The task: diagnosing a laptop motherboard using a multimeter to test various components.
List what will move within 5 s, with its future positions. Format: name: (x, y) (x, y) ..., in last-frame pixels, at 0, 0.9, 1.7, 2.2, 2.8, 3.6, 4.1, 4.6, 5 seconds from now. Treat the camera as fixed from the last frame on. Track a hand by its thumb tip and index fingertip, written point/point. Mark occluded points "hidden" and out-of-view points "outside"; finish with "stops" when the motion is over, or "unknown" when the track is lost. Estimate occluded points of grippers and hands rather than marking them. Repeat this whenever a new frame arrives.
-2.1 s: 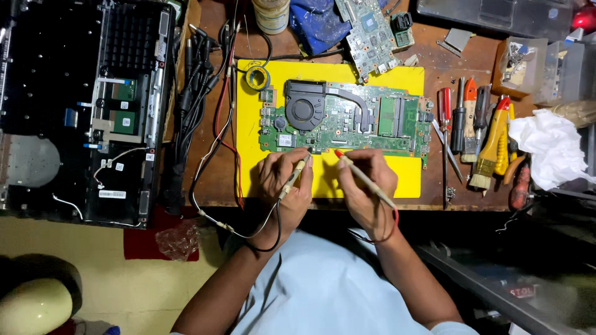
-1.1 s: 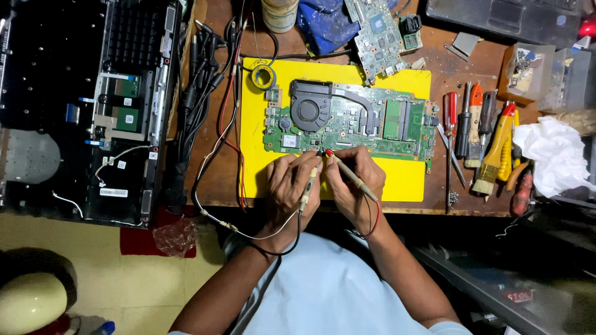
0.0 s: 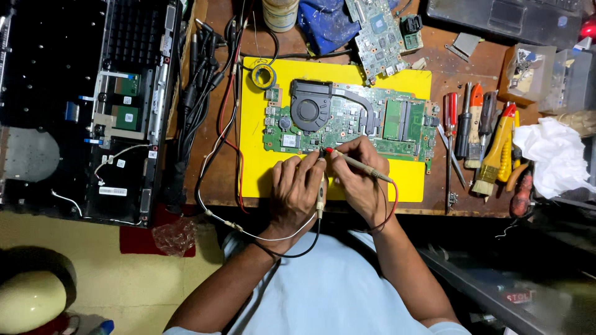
black-tipped multimeter probe with black lead: (321, 191) (332, 195) (330, 195) (298, 176) (297, 169) (292, 172) stops
left hand: (321, 166)/(324, 160) (328, 167)/(328, 164) (326, 166)/(328, 163) (313, 157)/(312, 162) (314, 155)/(313, 156) (311, 155)/(310, 155) (305, 155)/(304, 155) stops

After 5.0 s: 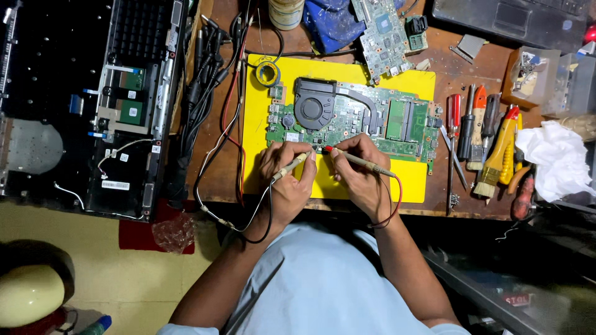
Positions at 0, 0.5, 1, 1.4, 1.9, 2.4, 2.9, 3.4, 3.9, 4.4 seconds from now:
red-tipped multimeter probe with red lead: (359, 161) (358, 161) (357, 161) (358, 160) (358, 160) (370, 164) (407, 160) (408, 130) (404, 122) (413, 127)
black-tipped multimeter probe with black lead: (291, 166) (290, 165) (289, 165) (289, 165) (289, 165) (281, 167) (257, 168) (241, 157) (232, 154) (220, 156)
left hand: (308, 154)/(308, 152) (309, 151)/(310, 151) (309, 152)/(308, 151) (309, 153)/(308, 151) (310, 153)/(310, 150) (304, 152)/(304, 151) (281, 149)/(280, 144) (269, 141)/(265, 138) (262, 137)/(259, 134) (251, 137)/(247, 135)
right hand: (335, 148)/(335, 152) (335, 147)/(335, 151) (335, 148)/(335, 152) (334, 149)/(335, 152) (333, 148)/(335, 152) (343, 152)/(342, 148) (395, 134)/(389, 126) (366, 163)/(398, 96) (366, 159)/(393, 91) (368, 168)/(406, 95)

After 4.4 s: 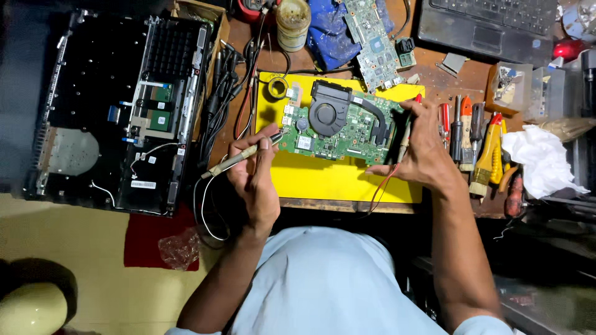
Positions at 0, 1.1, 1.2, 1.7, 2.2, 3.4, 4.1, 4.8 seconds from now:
green laptop motherboard with fan: (359, 125) (376, 104) (375, 106) (366, 109) (365, 107) (356, 146) (355, 154) (348, 147)
red-tipped multimeter probe with red lead: (408, 132) (454, 120) (450, 120) (438, 119) (444, 118) (418, 145) (435, 154) (405, 139)
black-tipped multimeter probe with black lead: (239, 157) (247, 160) (247, 160) (246, 162) (245, 164) (252, 153) (241, 148) (266, 144)
left hand: (267, 141)/(263, 139) (291, 139)/(280, 126) (292, 138)/(280, 126) (290, 140)/(278, 129) (285, 142)/(274, 133) (277, 143)/(273, 131) (274, 119)/(270, 123) (276, 125)/(274, 114)
right hand: (369, 171)/(401, 104) (398, 163)/(448, 84) (397, 164)/(441, 85) (396, 165)/(424, 94) (393, 163)/(433, 88) (397, 184)/(386, 142) (406, 153)/(411, 139) (387, 132)/(392, 125)

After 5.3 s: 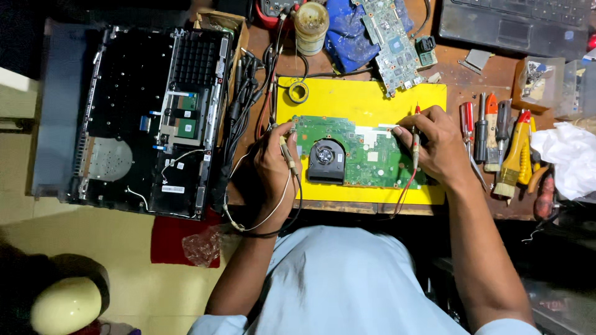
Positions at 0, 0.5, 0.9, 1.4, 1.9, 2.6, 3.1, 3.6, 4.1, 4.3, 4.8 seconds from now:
red-tipped multimeter probe with red lead: (416, 141) (455, 146) (438, 163) (346, 136) (339, 137) (337, 138) (338, 141) (336, 137) stops
black-tipped multimeter probe with black lead: (287, 154) (279, 154) (274, 147) (278, 148) (286, 153) (287, 152) (284, 151) (288, 149) stops
left hand: (292, 136)/(291, 123) (281, 137)/(279, 120) (292, 134)/(287, 117) (290, 135)/(290, 126) (298, 141)/(298, 133) (297, 139)/(298, 132) (294, 138)/(294, 130) (297, 138)/(298, 129) (295, 135)/(297, 126) stops
right hand: (399, 133)/(401, 127) (446, 126)/(430, 121) (420, 144)/(421, 127) (322, 133)/(323, 125) (316, 132)/(315, 127) (316, 133)/(314, 127) (315, 135)/(316, 129) (316, 130)/(314, 123) stops

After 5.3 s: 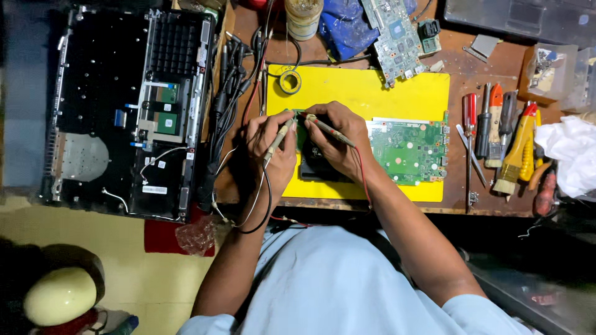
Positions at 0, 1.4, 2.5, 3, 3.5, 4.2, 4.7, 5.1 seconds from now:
red-tipped multimeter probe with red lead: (330, 129) (329, 132) (492, 203) (472, 205) (471, 204) (476, 206) stops
black-tipped multimeter probe with black lead: (278, 139) (276, 136) (380, 156) (424, 166) (426, 167) (422, 166) (424, 170) (422, 172)
left hand: (289, 126)/(292, 117) (289, 123)/(292, 113) (408, 160)/(407, 154) (442, 173)/(438, 166) (442, 172)/(438, 168) (438, 171)/(437, 166) (440, 176)/(437, 172) (439, 177)/(437, 173)
right hand: (308, 124)/(307, 113) (309, 124)/(306, 113) (463, 178)/(467, 173) (450, 182)/(452, 179) stops

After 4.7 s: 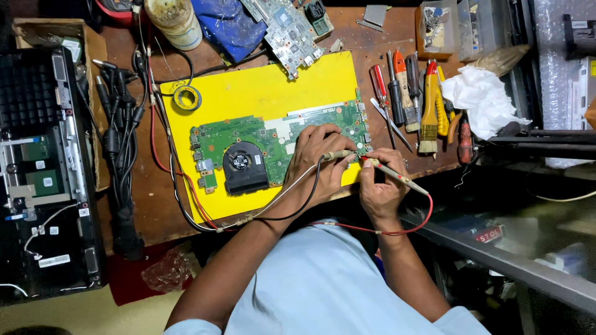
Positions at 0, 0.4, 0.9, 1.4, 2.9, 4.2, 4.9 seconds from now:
red-tipped multimeter probe with red lead: (396, 174) (398, 175) (399, 175) (398, 174) (353, 156) (355, 150) (401, 159)
black-tipped multimeter probe with black lead: (339, 154) (338, 156) (342, 157) (345, 161) (296, 138) (296, 123) (315, 139)
left hand: (355, 156)/(352, 152) (354, 157)/(352, 154) (357, 159)/(355, 155) (358, 161)/(357, 158) (313, 134)/(309, 129) (312, 132)/(309, 124) (332, 138)/(330, 133)
right hand: (368, 158)/(368, 155) (372, 158)/(372, 156) (373, 158)/(374, 157) (373, 159)/(375, 157) (326, 144)/(326, 134) (327, 140)/(328, 133) (378, 141)/(380, 137)

